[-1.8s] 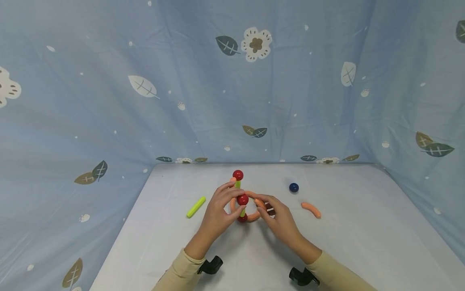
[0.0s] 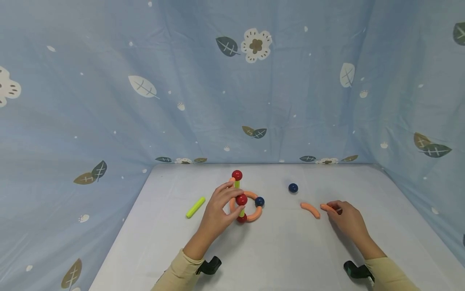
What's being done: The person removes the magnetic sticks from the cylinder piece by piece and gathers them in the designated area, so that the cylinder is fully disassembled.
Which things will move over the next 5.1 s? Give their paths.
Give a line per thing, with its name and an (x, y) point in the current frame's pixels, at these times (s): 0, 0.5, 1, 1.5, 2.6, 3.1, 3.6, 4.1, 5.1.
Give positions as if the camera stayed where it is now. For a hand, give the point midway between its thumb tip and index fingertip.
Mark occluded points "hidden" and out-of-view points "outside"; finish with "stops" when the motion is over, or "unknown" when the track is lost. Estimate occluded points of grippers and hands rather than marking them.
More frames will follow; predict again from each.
left hand: (242, 202) (234, 194) (224, 189) (225, 189) (234, 186) (229, 185) (225, 193) (225, 192) (223, 203)
right hand: (327, 210) (321, 204) (291, 202) (259, 202) (239, 203) stops

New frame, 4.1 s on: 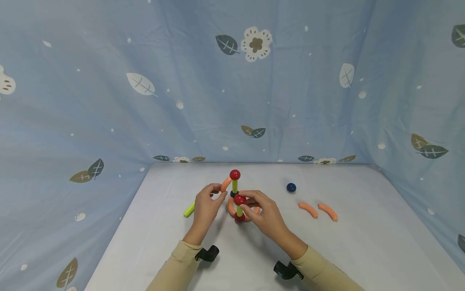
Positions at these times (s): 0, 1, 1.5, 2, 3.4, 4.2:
red magnetic ball: (239, 199) (239, 199) (239, 198) (241, 196) (278, 187) (279, 187)
left hand: (223, 191) (221, 202) (237, 209) stops
right hand: (238, 203) (237, 202) (237, 200) (238, 199) (277, 187) (238, 178)

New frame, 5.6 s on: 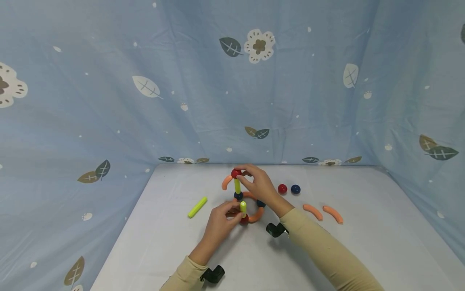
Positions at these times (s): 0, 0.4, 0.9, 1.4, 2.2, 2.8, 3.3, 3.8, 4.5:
straight lime-green magnetic stick: (243, 209) (244, 208) (243, 208) (243, 208) (244, 208) (247, 212) (232, 208) (198, 197) (188, 201)
left hand: (243, 212) (243, 212) (243, 212) (242, 212) (242, 212) (243, 216) (228, 212) (195, 200) (183, 203)
right hand: (234, 174) (234, 174) (242, 178) (248, 209) (243, 220) stops

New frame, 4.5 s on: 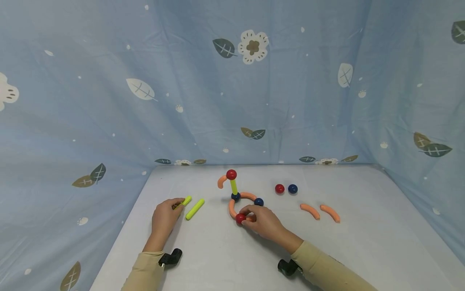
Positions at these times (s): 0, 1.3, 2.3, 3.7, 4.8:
curved orange magnetic stick: (221, 180) (221, 180) (221, 180) (226, 183) (205, 209)
left hand: (180, 205) (191, 202) (215, 183) (225, 185) (205, 207)
right hand: (239, 221) (241, 217) (238, 183) (232, 180) (231, 181)

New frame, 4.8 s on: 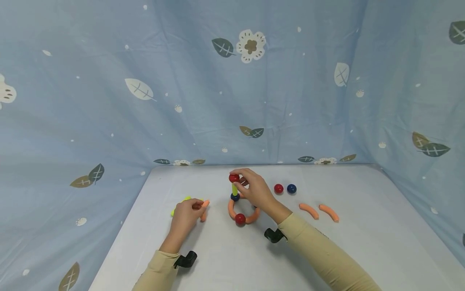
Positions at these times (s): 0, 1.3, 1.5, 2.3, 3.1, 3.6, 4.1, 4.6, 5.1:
red magnetic ball: (234, 178) (234, 178) (234, 177) (233, 178) (258, 180) (266, 182) stops
left hand: (203, 207) (215, 200) (221, 195) (233, 190) stops
right hand: (230, 180) (231, 180) (231, 180) (230, 180) (256, 180) (264, 183) stops

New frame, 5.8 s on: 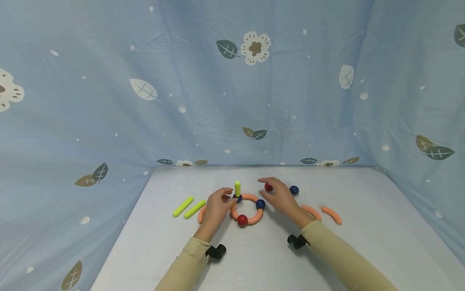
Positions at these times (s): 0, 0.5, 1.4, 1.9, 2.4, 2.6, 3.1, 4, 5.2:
straight lime-green magnetic stick: (238, 188) (238, 188) (237, 189) (238, 188) (239, 186) (240, 187) (257, 191) (317, 193) (336, 204)
right hand: (258, 187) (242, 192) (235, 191) (236, 190) (237, 188) (238, 189) (256, 195) (319, 197) (338, 207)

